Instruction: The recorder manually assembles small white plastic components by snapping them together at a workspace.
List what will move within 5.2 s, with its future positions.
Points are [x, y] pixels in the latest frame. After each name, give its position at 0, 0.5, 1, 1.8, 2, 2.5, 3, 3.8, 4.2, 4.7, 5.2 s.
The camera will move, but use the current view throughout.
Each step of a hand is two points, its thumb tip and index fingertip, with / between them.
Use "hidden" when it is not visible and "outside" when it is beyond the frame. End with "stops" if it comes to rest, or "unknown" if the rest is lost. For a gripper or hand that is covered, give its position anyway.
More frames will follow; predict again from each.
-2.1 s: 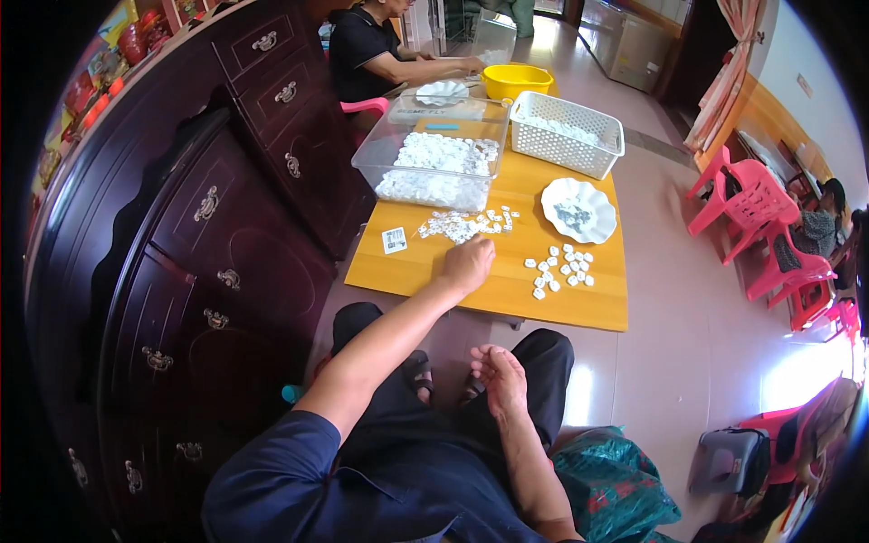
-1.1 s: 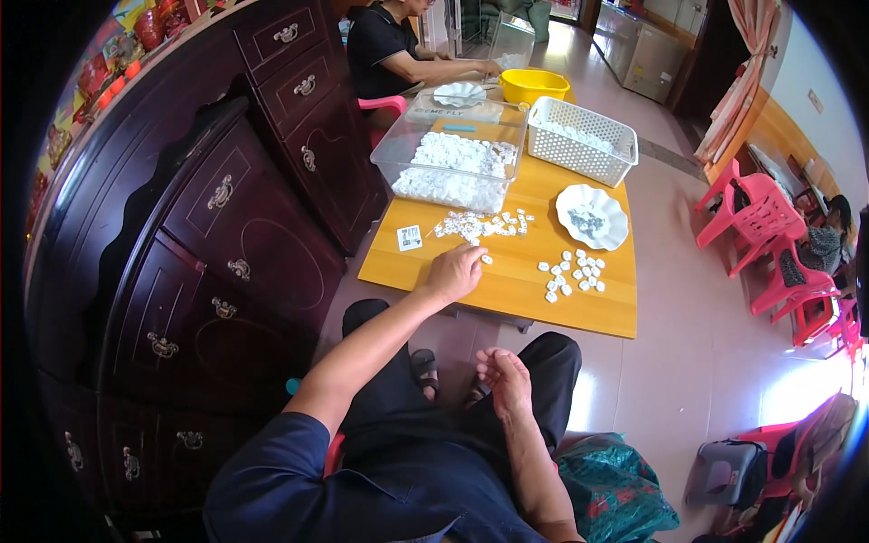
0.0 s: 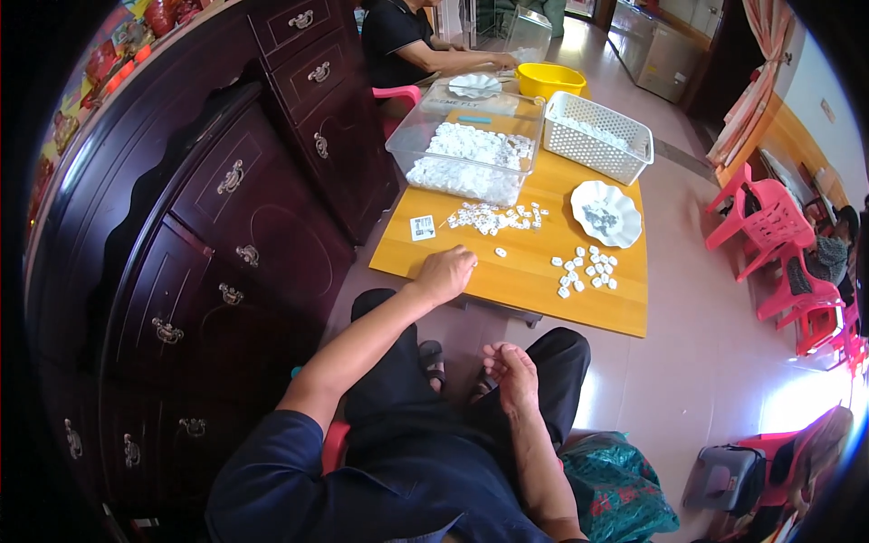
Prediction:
small white plastic clip part: [474, 263] [474, 262] [486, 294] [489, 343] [484, 347] [487, 351] stops
left hand: [472, 266]/[471, 263] [473, 264]/[469, 262] [483, 292]/[484, 291] [486, 342]/[489, 339] [485, 338]/[485, 335] [485, 348]/[485, 348] stops
right hand: [508, 346]/[497, 346] [501, 345]/[490, 345] [504, 343]/[497, 341] [496, 345]/[493, 341] stops

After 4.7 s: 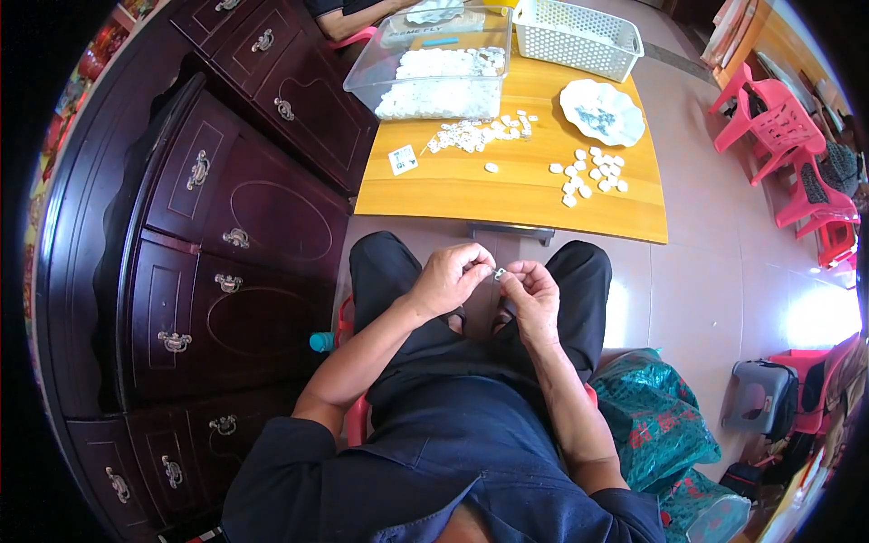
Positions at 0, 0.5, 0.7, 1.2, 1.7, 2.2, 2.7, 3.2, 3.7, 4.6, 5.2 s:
small white plastic cap: [492, 167] [492, 167] [492, 167] [492, 170] [493, 207] [493, 248] [497, 261] stops
small white plastic clip part: [498, 273] [500, 275] [503, 275] [518, 265] [517, 264] [511, 268] [506, 270] [506, 272] [506, 273] hidden hidden
left hand: [489, 266]/[488, 265] [492, 271]/[492, 269] [496, 271]/[494, 269] [489, 195]/[495, 180] [485, 180]/[485, 180] [493, 252]/[499, 243] [495, 268]/[503, 255] [495, 270]/[504, 258] [499, 272]/[507, 261] [500, 274]/[509, 254] [506, 274]/[516, 255]
right hand: [505, 275]/[508, 268] [505, 277]/[509, 272] [506, 277]/[511, 273] [523, 265]/[527, 261] [523, 265]/[526, 261] [517, 268]/[520, 264] [512, 270]/[515, 266] unknown

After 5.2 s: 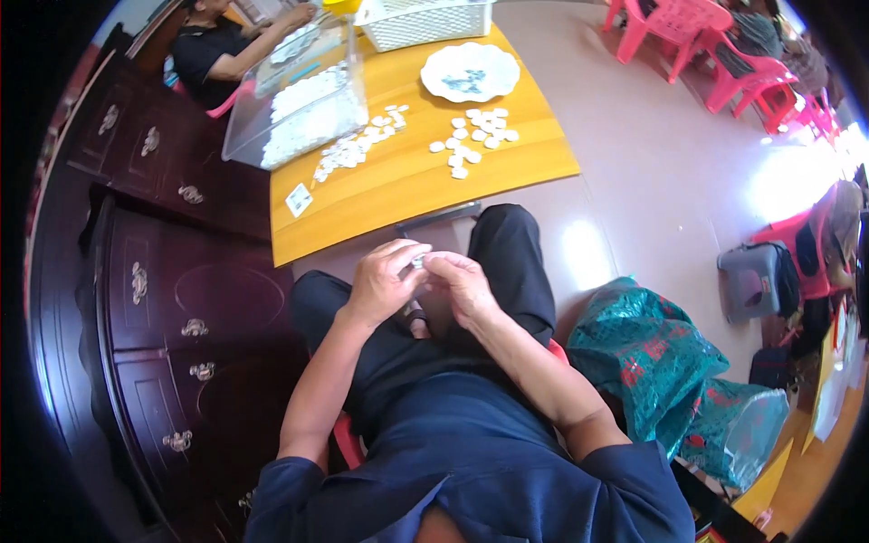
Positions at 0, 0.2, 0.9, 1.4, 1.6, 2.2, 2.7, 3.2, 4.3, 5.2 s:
left hand: [426, 269]/[427, 247] [434, 268]/[432, 247] [431, 267]/[432, 250] [427, 277]/[426, 260] [419, 264]/[419, 248] [427, 167]/[424, 145] [413, 148]/[410, 139] [423, 145]/[419, 147] [393, 197]/[392, 185] [409, 182]/[410, 187]
right hand: [430, 258]/[425, 260] [440, 258]/[432, 260] [442, 256]/[433, 260] [433, 264]/[425, 269] [431, 260]/[422, 266] [439, 259]/[428, 264] [440, 259]/[430, 265] [444, 257]/[436, 264] [452, 252]/[445, 258] [442, 250]/[438, 255]

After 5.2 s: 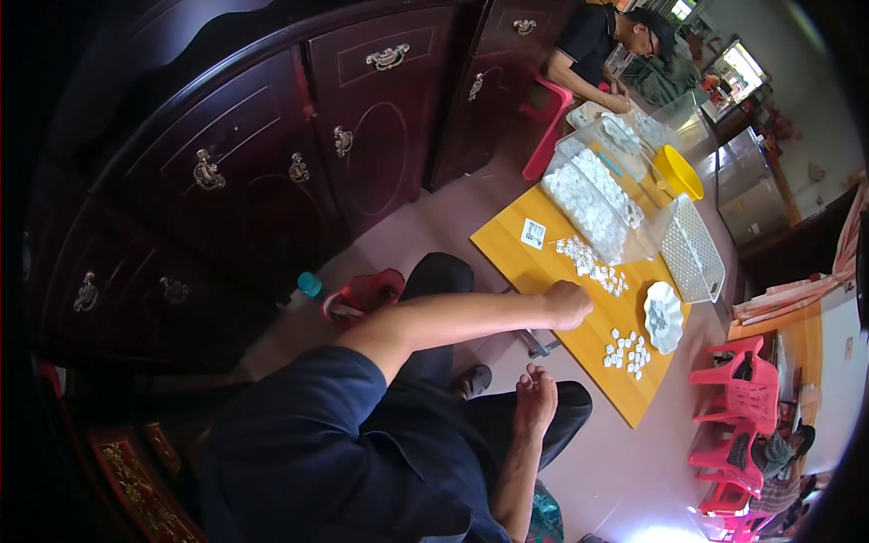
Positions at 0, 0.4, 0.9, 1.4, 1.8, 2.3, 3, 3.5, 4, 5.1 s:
small white plastic clip part: hidden [557, 366] [548, 360] [527, 372] [525, 376] [518, 379] [513, 380] [512, 383] [537, 390] [532, 388]
left hand: [582, 319]/[577, 320] [553, 359]/[555, 358] [542, 360]/[545, 358] [525, 366]/[526, 368] [520, 373]/[522, 376] [516, 366]/[521, 370] [515, 372]/[525, 368] [517, 376]/[527, 371] [575, 290]/[582, 282] [590, 272]/[587, 268]
right hand: [547, 373]/[540, 371] [561, 373]/[556, 369] [557, 379]/[550, 380] [532, 379]/[528, 373] [527, 378]/[522, 375] [522, 381]/[521, 374] [518, 382]/[523, 379] [514, 382]/[520, 382] [543, 391]/[544, 386] [538, 390]/[539, 385]

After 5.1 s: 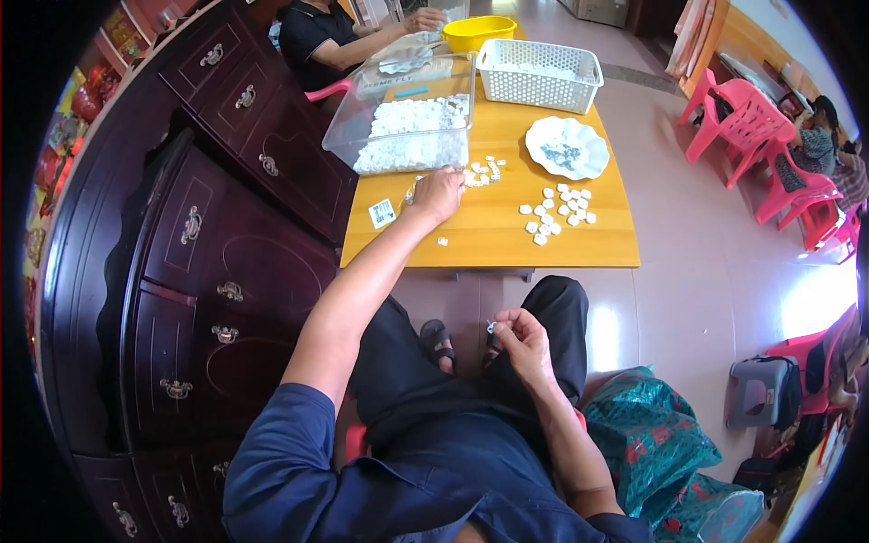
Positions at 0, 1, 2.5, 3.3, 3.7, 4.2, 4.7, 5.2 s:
small white plastic cap: hidden [480, 291] [496, 317] [498, 319] [507, 321] [538, 316] hidden hidden
handful of assembled white pieces: [542, 224] [542, 224] [542, 224] [542, 224] [542, 224] [542, 224] [542, 224] [547, 253]
left hand: [462, 189]/[459, 188] [479, 294]/[483, 285] [495, 330]/[502, 306] [500, 328]/[503, 310] [505, 323]/[510, 308] [538, 289]/[545, 256] [546, 305]/[551, 269] [563, 278]/[563, 234]
right hand: [498, 324]/[496, 319] [501, 318]/[501, 312] [501, 318]/[496, 319] [511, 315]/[498, 321] [516, 314]/[504, 318] [550, 303]/[537, 300] [570, 270]/[547, 261] [576, 266]/[557, 254]

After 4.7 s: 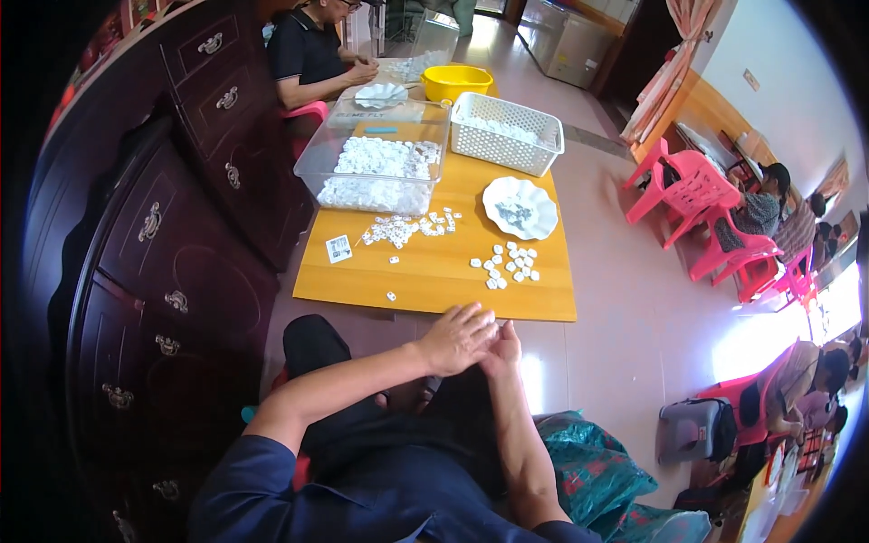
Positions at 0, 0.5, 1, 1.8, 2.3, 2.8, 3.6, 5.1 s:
handful of assembled white pieces: [493, 273] [493, 302] [492, 331] [498, 315] [502, 303] [537, 114] hidden hidden
handful of assembled white pieces: [523, 269] [523, 269] [523, 269] [523, 269] [523, 269] [523, 269] [521, 270] [510, 341]
left hand: [487, 352]/[493, 320] [503, 328]/[507, 288] [500, 302]/[500, 266] [492, 373]/[505, 339] [456, 310]/[453, 295] [448, 324]/[448, 304] [514, 292]/[518, 257] [517, 351]/[529, 316]
right hand: [508, 320]/[487, 311] [514, 317]/[498, 305] [508, 315]/[494, 305] [504, 319]/[486, 313] [518, 291]/[501, 275] [549, 113]/[530, 120] [525, 337]/[496, 333] [518, 321]/[504, 313]

